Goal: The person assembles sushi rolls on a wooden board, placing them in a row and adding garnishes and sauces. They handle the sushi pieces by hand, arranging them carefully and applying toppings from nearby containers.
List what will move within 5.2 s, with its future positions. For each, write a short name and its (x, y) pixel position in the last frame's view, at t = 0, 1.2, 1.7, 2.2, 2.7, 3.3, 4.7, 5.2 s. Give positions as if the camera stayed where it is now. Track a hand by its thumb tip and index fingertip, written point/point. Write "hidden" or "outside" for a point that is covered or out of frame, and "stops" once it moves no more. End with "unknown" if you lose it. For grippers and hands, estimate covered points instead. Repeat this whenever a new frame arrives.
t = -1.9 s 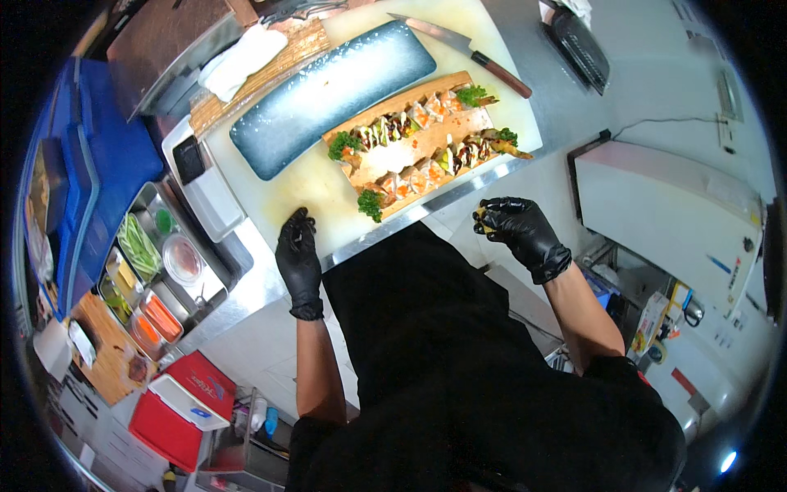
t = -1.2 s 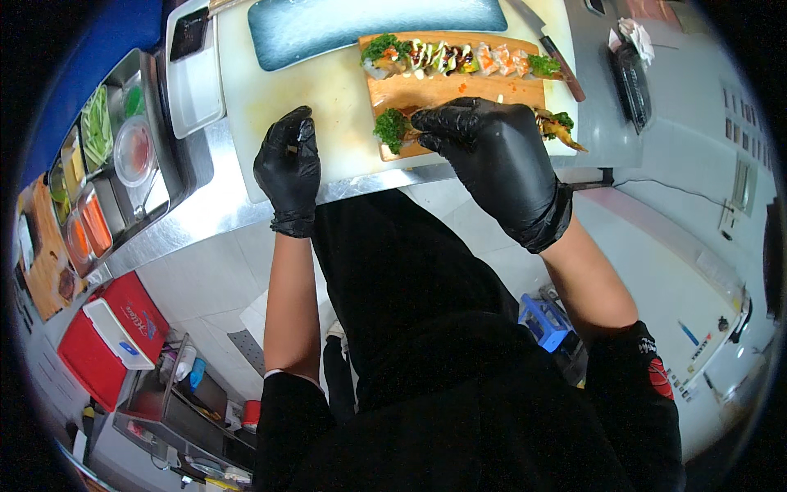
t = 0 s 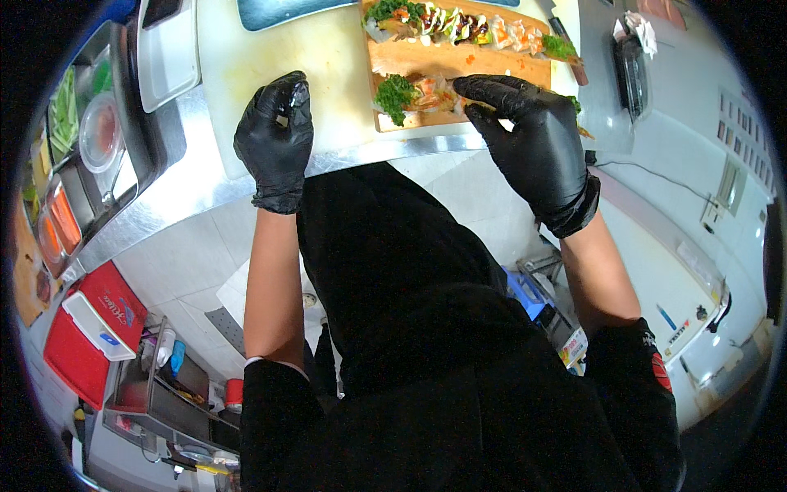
left hand: (298, 89)/(296, 77) (302, 88)/(298, 77) (302, 89)/(298, 78) (301, 90)/(297, 79) (295, 93)/(293, 86) (297, 95)/(296, 85) (308, 100)/(308, 87) (302, 90)/(323, 82)
right hand: (475, 107)/(461, 86) (501, 111)/(487, 87) (509, 107)/(496, 85) (501, 109)/(497, 85) (566, 60)/(565, 38) (520, 39)/(503, 22) outside unknown

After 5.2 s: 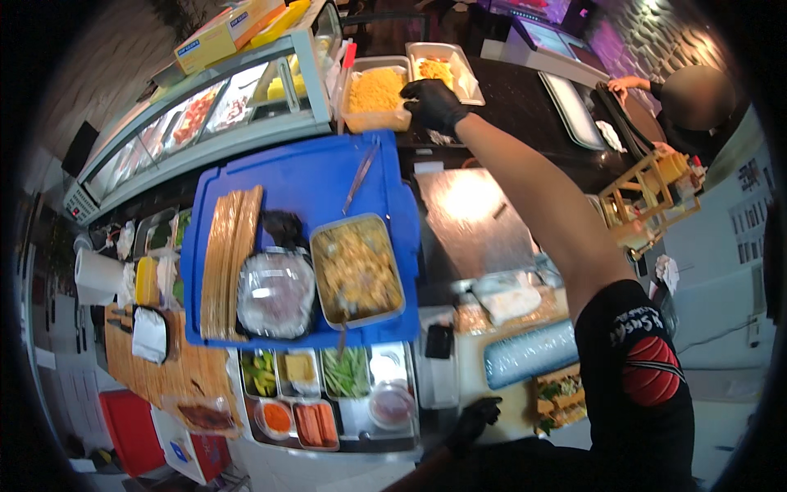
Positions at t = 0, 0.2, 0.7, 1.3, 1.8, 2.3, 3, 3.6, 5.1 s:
kitchen knife with brown handle: (612, 364) (612, 364) (612, 364) (612, 364) (612, 364) (612, 364) (612, 364) (612, 364) (612, 335)
left hand: (494, 406)/(501, 399) (488, 401)/(498, 396) (488, 404)/(497, 399) (489, 408)/(497, 402) (478, 402)/(483, 394) (477, 406)/(475, 395) (484, 409)/(484, 399) (485, 409)/(484, 398) (500, 399)/(499, 389)
right hand: (405, 104)/(402, 94) (371, 110)/(369, 99) (378, 108)/(375, 102) (404, 70)/(402, 67) (654, 332)/(653, 321) (600, 377)/(595, 369) (605, 375)/(600, 366) (590, 380)/(588, 369) (614, 351)/(613, 343)

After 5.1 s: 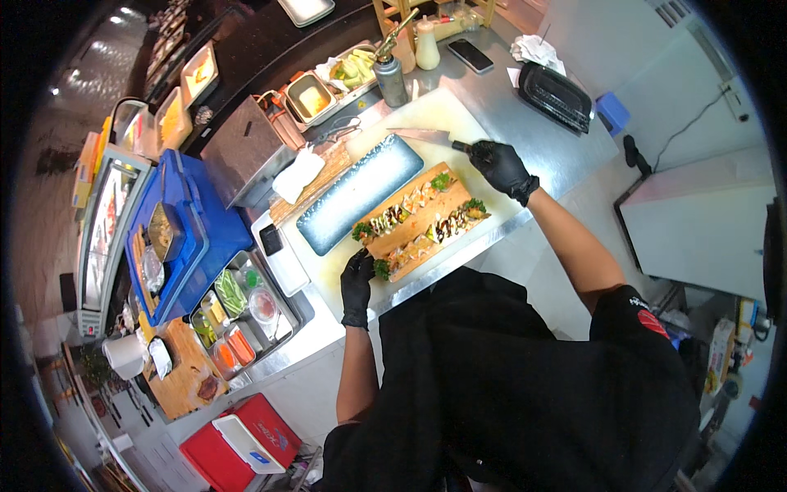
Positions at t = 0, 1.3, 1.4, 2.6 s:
wooden serving board with sushi rolls: (418, 223) (460, 134) (464, 125) outside
kitchen knife with brown handle: (451, 143) hidden hidden (469, 131)
left hand: (366, 259)/(367, 250) (354, 138)/(370, 129) (354, 140)/(370, 133) (370, 260)/(371, 249)
right hand: (472, 159)/(468, 151) (546, 157)/(536, 147) (553, 146)/(542, 137) outside

